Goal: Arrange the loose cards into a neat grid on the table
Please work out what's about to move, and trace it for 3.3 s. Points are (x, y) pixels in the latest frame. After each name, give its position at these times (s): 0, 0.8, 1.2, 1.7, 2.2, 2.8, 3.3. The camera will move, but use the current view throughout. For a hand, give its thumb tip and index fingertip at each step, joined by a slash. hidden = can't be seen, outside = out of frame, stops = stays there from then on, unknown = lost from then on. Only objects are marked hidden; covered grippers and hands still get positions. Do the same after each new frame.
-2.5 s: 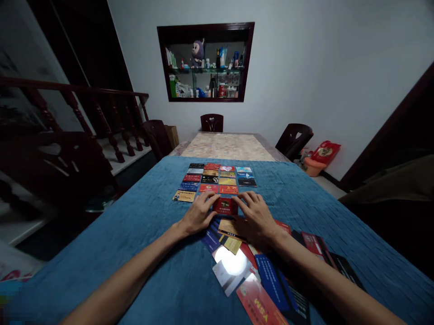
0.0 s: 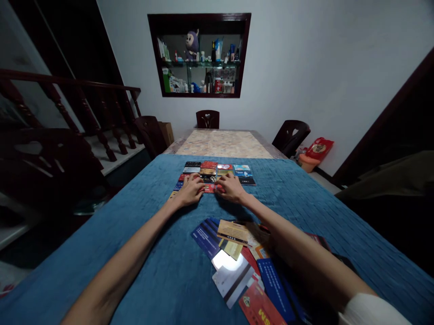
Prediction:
tan card with black stripe: (233, 232) (233, 232) (233, 233) (233, 232) (234, 227) (233, 219) (232, 216)
left hand: (203, 190)/(207, 189) (222, 220)/(227, 216) (226, 241)/(227, 237) (226, 239)/(229, 235) (227, 229)/(231, 229) (222, 219)/(229, 218) (218, 215)/(223, 213)
right hand: (216, 190)/(215, 186) (241, 210)/(239, 209) (239, 237)/(237, 229) (239, 244)/(239, 235) (240, 231)/(238, 230) (243, 225)/(237, 220) (244, 222)/(236, 210)

